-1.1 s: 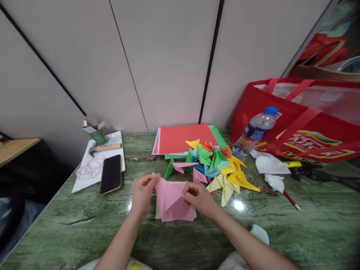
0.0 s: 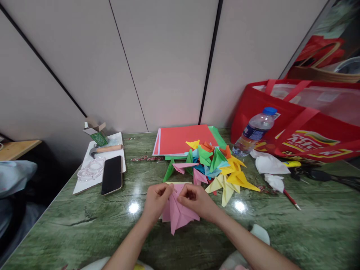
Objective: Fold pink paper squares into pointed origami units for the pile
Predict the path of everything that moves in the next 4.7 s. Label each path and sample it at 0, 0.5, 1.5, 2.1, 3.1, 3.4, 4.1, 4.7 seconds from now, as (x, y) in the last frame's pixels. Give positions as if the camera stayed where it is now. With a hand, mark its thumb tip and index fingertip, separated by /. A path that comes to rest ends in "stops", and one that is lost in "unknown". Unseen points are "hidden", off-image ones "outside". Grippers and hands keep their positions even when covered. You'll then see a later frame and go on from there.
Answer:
pink folded origami paper: (178, 209) (179, 198) (178, 196) (178, 196) (179, 195) (179, 196) (178, 195) (180, 200)
left hand: (175, 185)/(172, 198) (182, 193)/(176, 198) (177, 191)/(178, 188) (178, 189)/(178, 186) (178, 191)/(178, 188) (179, 192)/(177, 188) (177, 188)/(177, 192) (183, 194)/(181, 197)
right hand: (177, 197)/(183, 201) (179, 190)/(180, 187) (180, 189)/(182, 190) (180, 190)/(184, 196) (181, 190)/(185, 200) (180, 194)/(180, 198) (180, 191)/(183, 192) (181, 192)/(180, 187)

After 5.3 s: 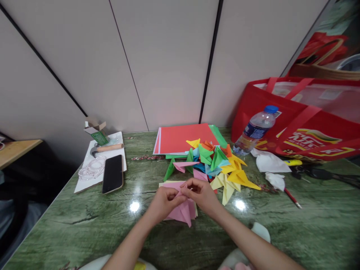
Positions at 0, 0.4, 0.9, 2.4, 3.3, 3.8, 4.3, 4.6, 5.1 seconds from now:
pink folded origami paper: (183, 205) (182, 208) (182, 209) (177, 205) (167, 197) (156, 196) (156, 199) (157, 197) (168, 196)
left hand: (188, 196)/(175, 206) (189, 196)/(173, 206) (189, 195)/(173, 205) (179, 185)/(177, 191) (211, 218)/(212, 219) unknown
right hand: (181, 190)/(182, 190) (181, 190)/(186, 194) (180, 189)/(184, 194) (180, 194)/(182, 196) (170, 190)/(173, 196) (157, 190)/(158, 193) (157, 193)/(158, 195) (159, 191)/(160, 194) (168, 184)/(167, 183)

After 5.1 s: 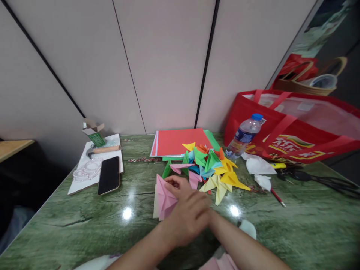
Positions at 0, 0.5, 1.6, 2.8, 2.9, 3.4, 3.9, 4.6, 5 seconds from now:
pink folded origami paper: (165, 196) (175, 189) (173, 192) (177, 182) stops
left hand: (210, 214)/(216, 210) (172, 175)/(176, 183) (177, 190)/(175, 184) (183, 191)/(179, 181) (182, 188)/(178, 182) (184, 191)/(182, 181) (175, 177)/(180, 184) (184, 189)/(182, 185) (181, 191)/(181, 174)
right hand: (165, 185)/(164, 183) (179, 181)/(178, 180) (181, 191)/(174, 189) (179, 184)/(189, 185) (179, 185)/(185, 186) (181, 183)/(179, 178) (182, 183)/(177, 179) (180, 189)/(178, 182) (184, 182)/(182, 176)

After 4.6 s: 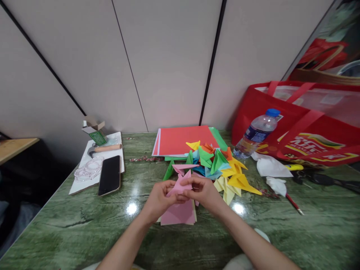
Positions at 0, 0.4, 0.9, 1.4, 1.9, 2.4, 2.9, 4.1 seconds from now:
pink folded origami paper: (181, 186) (182, 184) (180, 188) (179, 186) (179, 188) (179, 192) stops
left hand: (187, 195)/(185, 189) (184, 198)/(184, 177) (189, 196)/(179, 177) (184, 194)/(178, 178) (184, 199)/(186, 181) (182, 187)/(184, 182) (181, 186)/(183, 182) (178, 186)/(179, 180)
right hand: (183, 193)/(181, 185) (188, 186)/(185, 178) (183, 195)/(180, 191) (186, 190)/(183, 185) (185, 183)/(181, 186) (185, 194)/(180, 185) (182, 195)/(180, 186) (190, 192)/(179, 186)

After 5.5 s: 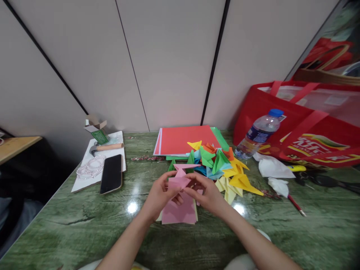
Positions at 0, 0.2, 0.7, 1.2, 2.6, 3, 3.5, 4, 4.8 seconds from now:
pink folded origami paper: (178, 184) (176, 184) (185, 194) (184, 198) (183, 200) (183, 202) (178, 191) (178, 186) (182, 184)
left hand: (184, 187)/(179, 173) (182, 186)/(182, 183) (188, 192)/(193, 192) (184, 190)/(186, 186) (181, 185)/(182, 183) (182, 188)/(184, 188) (186, 192)/(186, 190) (181, 190)/(187, 190) (182, 184)/(179, 186)
right hand: (185, 190)/(183, 181) (188, 186)/(184, 175) (189, 187)/(189, 178) (188, 186)/(186, 179) (185, 189)/(182, 182) (184, 192)/(184, 186) (183, 188)/(187, 190) (186, 189)/(185, 181) (183, 190)/(183, 180)

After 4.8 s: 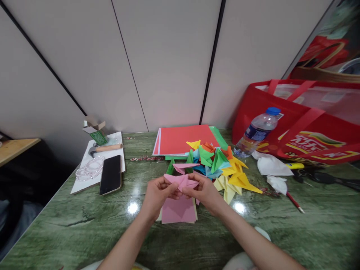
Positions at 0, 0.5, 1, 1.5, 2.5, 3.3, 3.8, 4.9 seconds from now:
pink folded origami paper: (181, 183) (180, 184) (180, 184) (181, 186) (182, 189) (176, 177) (203, 154) (194, 155)
pink paper square: (179, 208) (179, 208) (179, 208) (179, 208) (179, 208) (179, 208) (179, 208) (180, 200)
left hand: (181, 184)/(178, 186) (184, 190)/(183, 190) (185, 189)/(184, 192) (186, 193)/(186, 195) (186, 192)/(183, 197) (171, 177)/(170, 182) (182, 235)/(184, 208) (171, 209)/(177, 214)
right hand: (182, 189)/(182, 180) (181, 193)/(183, 186) (182, 192)/(183, 187) (182, 193)/(187, 191) (190, 175)/(193, 190) (185, 182)/(184, 192) (203, 166)/(198, 163) (190, 193)/(180, 187)

